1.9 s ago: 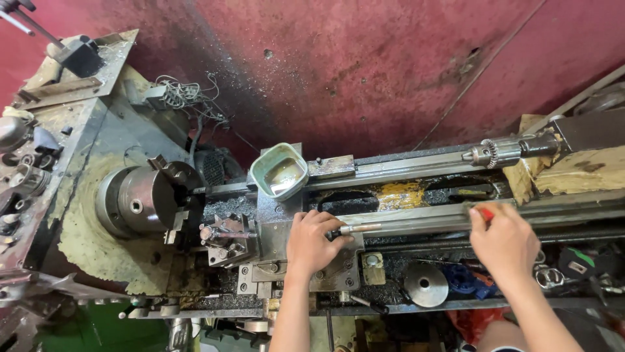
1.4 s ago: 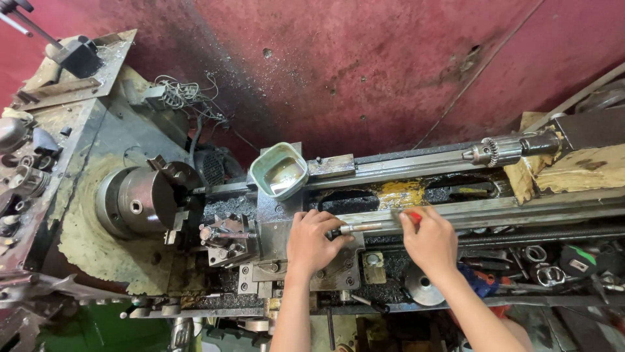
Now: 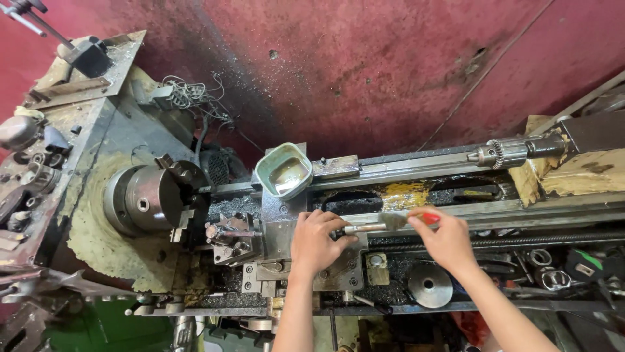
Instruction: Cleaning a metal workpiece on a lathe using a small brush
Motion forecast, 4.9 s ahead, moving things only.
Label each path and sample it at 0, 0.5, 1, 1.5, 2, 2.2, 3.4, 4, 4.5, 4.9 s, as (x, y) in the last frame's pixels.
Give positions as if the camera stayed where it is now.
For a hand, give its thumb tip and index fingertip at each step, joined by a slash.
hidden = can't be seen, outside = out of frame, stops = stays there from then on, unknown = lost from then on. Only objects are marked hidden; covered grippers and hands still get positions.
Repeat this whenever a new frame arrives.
small red-handled brush: (409, 219) (465, 205) (447, 218) (536, 206) (454, 227) (447, 228) (444, 223) (407, 207) (419, 214) (394, 212)
right hand: (410, 224)/(407, 218) (467, 206)/(466, 204) (449, 219)/(446, 216) (541, 207)/(539, 204) (454, 232)/(455, 228) (451, 231)/(449, 226) (445, 230)/(439, 224) (409, 210)/(408, 201) (418, 217)/(416, 214) (399, 214)/(393, 211)

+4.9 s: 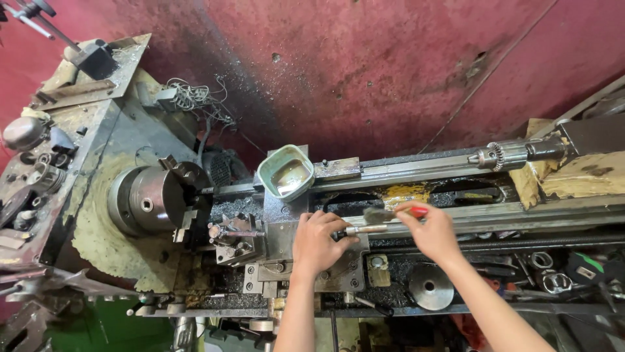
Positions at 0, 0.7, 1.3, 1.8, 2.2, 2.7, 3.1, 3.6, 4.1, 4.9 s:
small red-handled brush: (395, 213) (438, 214) (466, 208) (460, 218) (509, 203) (407, 224) (371, 211) (442, 209) (407, 215) (443, 220)
right hand: (401, 216)/(394, 212) (440, 214)/(435, 212) (468, 208)/(465, 206) (462, 218)/(460, 215) (512, 206)/(510, 201) (403, 226)/(403, 225) (371, 209)/(369, 205) (442, 206)/(445, 208) (402, 212)/(405, 214) (444, 219)/(442, 217)

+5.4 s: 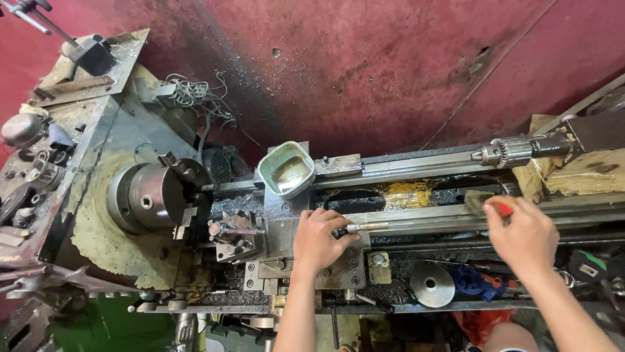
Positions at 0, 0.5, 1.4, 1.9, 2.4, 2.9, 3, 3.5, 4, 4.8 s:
small red-handled brush: (488, 205) (407, 226) (568, 217) (477, 224) (446, 222) (508, 204) (520, 204) (450, 226) (512, 216) (390, 226)
right hand: (489, 206)/(489, 202) (406, 231)/(404, 229) (570, 221)/(565, 216) (477, 230)/(470, 224) (447, 221)/(447, 216) (510, 206)/(507, 203) (524, 207)/(521, 204) (448, 230)/(447, 224) (514, 218)/(513, 214) (392, 231)/(389, 226)

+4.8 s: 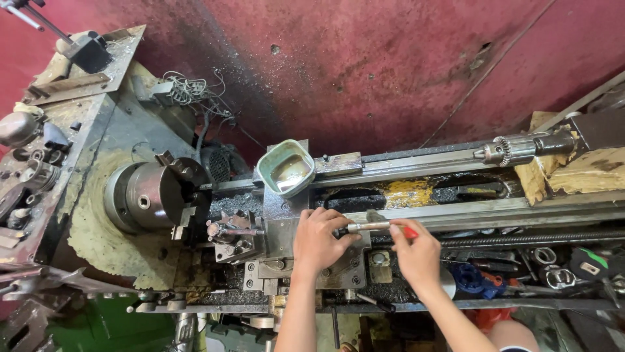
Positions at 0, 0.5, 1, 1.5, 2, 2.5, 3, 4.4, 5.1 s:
small red-handled brush: (392, 225) (482, 220) (420, 224) (364, 210) (446, 213) (441, 255) (410, 259) (424, 258) (610, 248)
right hand: (393, 231)/(390, 225) (483, 223)/(484, 219) (419, 225)/(418, 221) (365, 208)/(365, 205) (445, 214)/(446, 210) (438, 258)/(440, 250) (407, 264)/(408, 255) (422, 265)/(422, 255) (616, 256)/(616, 246)

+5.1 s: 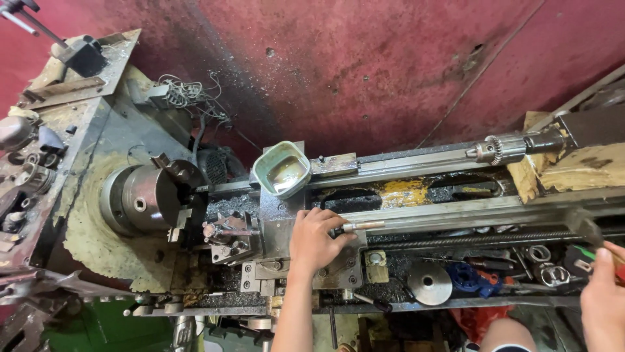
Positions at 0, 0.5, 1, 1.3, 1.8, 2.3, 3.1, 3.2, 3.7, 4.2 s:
small red-handled brush: (599, 244) (433, 262) (426, 253) (506, 253) (519, 252) (408, 254) (471, 225) (505, 222) (526, 226) (404, 223)
right hand: (605, 252)/(605, 242) (428, 271)/(431, 259) (426, 259)/(425, 249) (508, 260)/(512, 249) (516, 255)/(522, 249) (406, 258)/(405, 248) (472, 228)/(469, 223) (507, 223)/(506, 220) (521, 229)/(522, 223) (400, 225)/(401, 224)

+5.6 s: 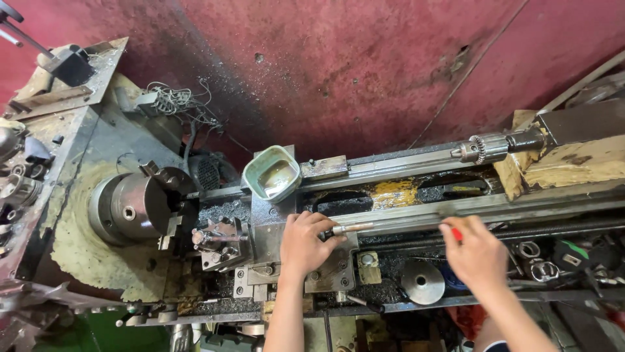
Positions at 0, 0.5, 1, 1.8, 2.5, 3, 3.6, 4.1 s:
small red-handled brush: (449, 221) (382, 214) (412, 219) (380, 243) (384, 247) (371, 262) (355, 261) (404, 230)
right hand: (442, 226)/(447, 216) (385, 212)/(381, 213) (415, 217)/(414, 217) (380, 242)/(379, 237) (386, 247)/(386, 244) (368, 263)/(365, 258) (353, 260)/(350, 255) (408, 227)/(408, 226)

